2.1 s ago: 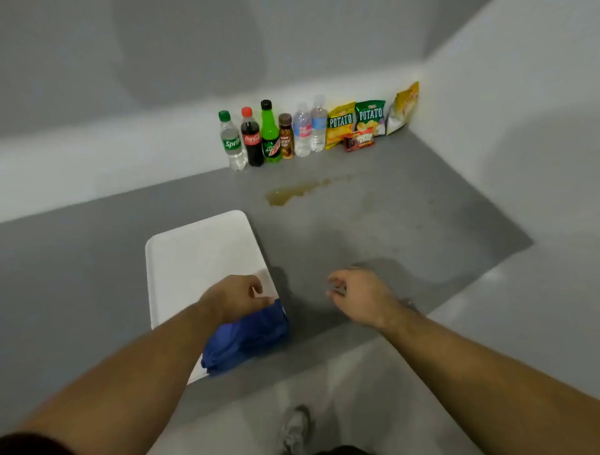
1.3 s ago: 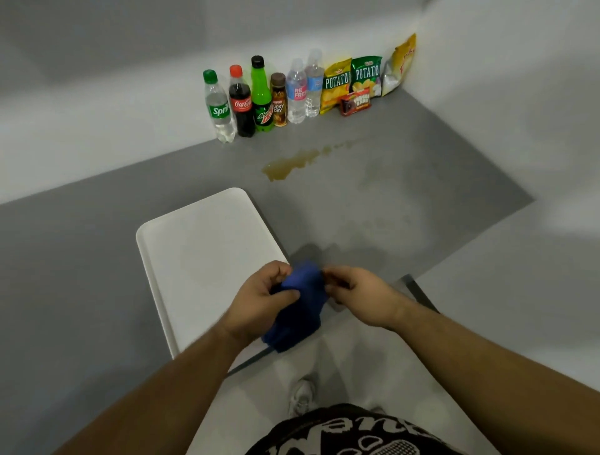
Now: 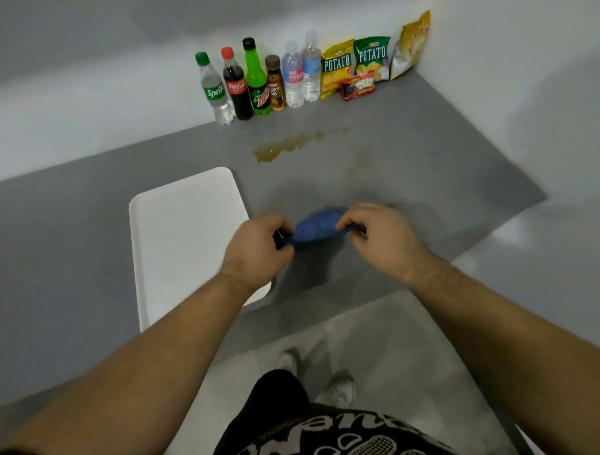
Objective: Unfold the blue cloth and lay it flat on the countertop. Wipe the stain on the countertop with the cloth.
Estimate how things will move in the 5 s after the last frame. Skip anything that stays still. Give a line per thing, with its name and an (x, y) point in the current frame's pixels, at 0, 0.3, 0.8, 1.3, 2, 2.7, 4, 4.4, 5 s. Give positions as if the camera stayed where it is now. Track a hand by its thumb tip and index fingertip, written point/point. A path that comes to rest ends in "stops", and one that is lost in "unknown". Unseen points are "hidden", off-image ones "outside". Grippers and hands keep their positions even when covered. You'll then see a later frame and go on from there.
blue cloth: (319, 227) (316, 255) (316, 254) (301, 233) (323, 245) (341, 227) (377, 218) (381, 213) (398, 200)
left hand: (286, 248)/(291, 239) (296, 297)/(302, 292) (253, 245)/(251, 224) (251, 237)/(247, 222) (263, 238)/(262, 224) (266, 236)/(263, 220) (303, 231)/(298, 214) (327, 225)/(322, 210) (346, 210)/(344, 196)
right hand: (355, 234)/(340, 229) (349, 282)/(342, 284) (280, 262)/(292, 234) (270, 237)/(283, 216) (293, 245)/(300, 221) (316, 226)/(328, 198) (350, 222)/(355, 197) (354, 214)/(358, 191) (370, 197)/(378, 179)

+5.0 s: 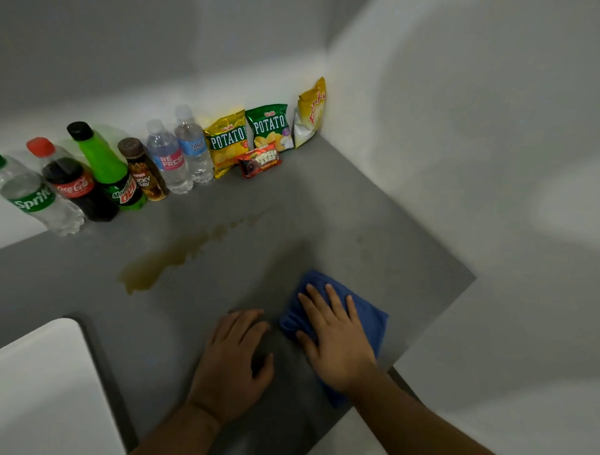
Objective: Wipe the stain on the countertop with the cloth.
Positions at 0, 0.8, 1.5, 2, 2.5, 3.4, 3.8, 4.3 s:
blue cloth: (334, 326) (369, 321) (403, 291) (395, 296) (401, 256) (343, 197) (339, 199) (310, 210)
left hand: (268, 358)/(263, 330) (285, 327)/(278, 303) (307, 318)/(298, 298) (319, 308)/(310, 288) (307, 299)/(299, 280) (259, 276)/(251, 260) stops
right hand: (298, 329)/(303, 293) (337, 333)/(335, 295) (372, 292)/(376, 260) (367, 303)/(367, 266) (373, 259)/(376, 230) (316, 198)/(320, 178) (318, 207)/(311, 190) (291, 222)/(279, 205)

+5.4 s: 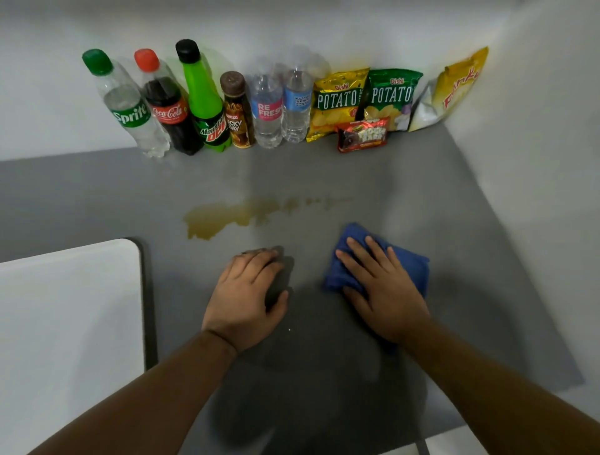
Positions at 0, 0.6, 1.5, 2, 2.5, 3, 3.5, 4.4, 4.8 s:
blue cloth: (377, 276) (368, 295) (399, 329) (478, 366) (311, 422) (222, 372) (217, 320) (220, 272) (210, 237)
left hand: (284, 291)/(277, 266) (271, 290)/(276, 263) (300, 342)/(303, 310) (297, 369)/(292, 335) (205, 385)/(206, 355) (122, 360)/(134, 331) (124, 287)/(129, 257) (129, 267)/(134, 242) (129, 268)/(135, 243)
right hand: (345, 286)/(340, 253) (340, 311)/(327, 276) (365, 313)/(379, 282) (438, 344)/(450, 309) outside/(258, 404) (180, 401)/(174, 355) (181, 341)/(180, 297) (186, 286)/(189, 247) (177, 243)/(184, 210)

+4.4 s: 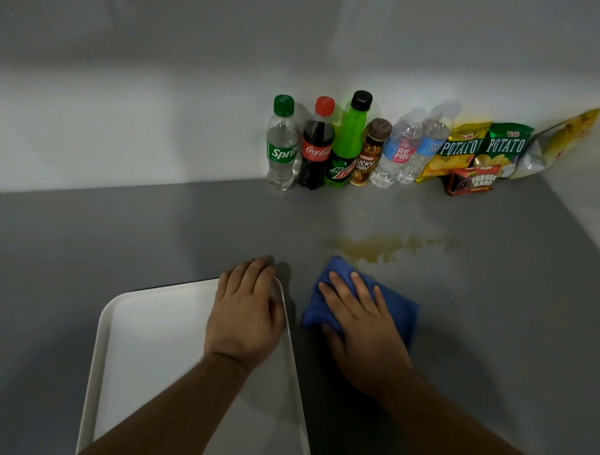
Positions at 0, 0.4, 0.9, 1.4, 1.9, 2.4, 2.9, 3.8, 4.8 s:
blue cloth: (361, 310) (347, 272) (344, 257) (330, 249) (339, 249) (343, 266) (355, 262) (394, 250) (437, 252)
left hand: (275, 299)/(270, 273) (275, 301)/(271, 273) (276, 299)/(270, 274) (276, 297)/(272, 273) (276, 297)/(271, 273) (275, 296)/(271, 272) (278, 297)/(271, 272) (329, 283)/(324, 256) (353, 279)/(343, 253)
right hand: (324, 322)/(324, 281) (315, 276)/(316, 243) (311, 254)/(315, 224) (301, 245)/(301, 216) (309, 239)/(318, 213) (308, 266)/(311, 236) (321, 262)/(325, 234) (367, 238)/(375, 213) (412, 239)/(419, 216)

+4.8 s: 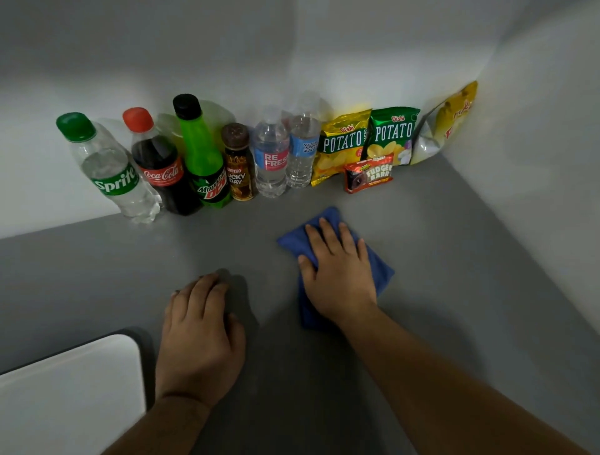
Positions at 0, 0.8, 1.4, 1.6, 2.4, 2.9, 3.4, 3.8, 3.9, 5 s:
blue cloth: (335, 264) (314, 251) (347, 273) (351, 253) (412, 275) (433, 256) (446, 233) (444, 210) (453, 213) (558, 446)
left hand: (230, 321)/(221, 288) (235, 317)/(225, 285) (237, 317)/(226, 286) (239, 316)/(226, 286) (252, 314)/(231, 286) (373, 278)/(355, 249) (369, 282)/(352, 257) (371, 280)/(354, 255) (371, 282)/(354, 255) outside
right hand: (305, 254)/(312, 225) (283, 248)/(284, 219) (314, 269)/(320, 239) (322, 247)/(325, 218) (381, 257)/(390, 231) (405, 242)/(413, 219) (424, 218)/(435, 199) (422, 197)/(426, 177) (431, 203)/(435, 183) (520, 425)/(510, 371)

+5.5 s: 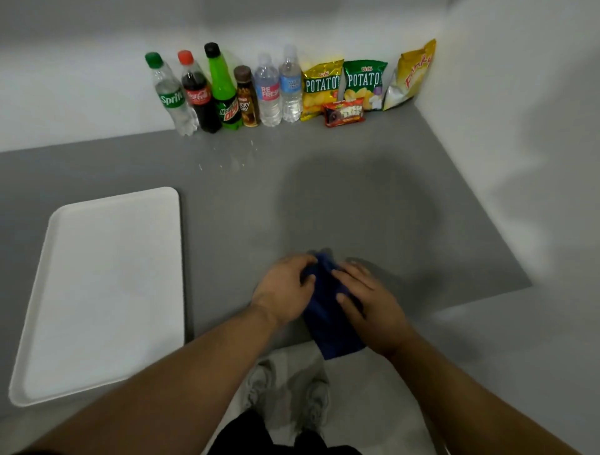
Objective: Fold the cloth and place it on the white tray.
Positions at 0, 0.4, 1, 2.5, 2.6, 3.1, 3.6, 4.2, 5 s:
blue cloth: (332, 308) (328, 304) (261, 297) (222, 169) (226, 173) (267, 160) (275, 238) (299, 316) (149, 332)
left hand: (311, 276)/(314, 259) (305, 277)/(298, 274) (224, 342)/(229, 333) (184, 172)/(198, 161) (172, 177)/(185, 168) (191, 192)/(198, 185) (205, 230)/(211, 223) (221, 318)/(235, 302) (111, 329)/(119, 315)
right hand: (338, 297)/(337, 272) (362, 282)/(354, 280) (306, 318)/(290, 315) (212, 175)/(221, 163) (202, 177)/(210, 159) (245, 161)/(255, 145) (250, 250)/(258, 225) (264, 360)/(277, 294) (183, 338)/(163, 317)

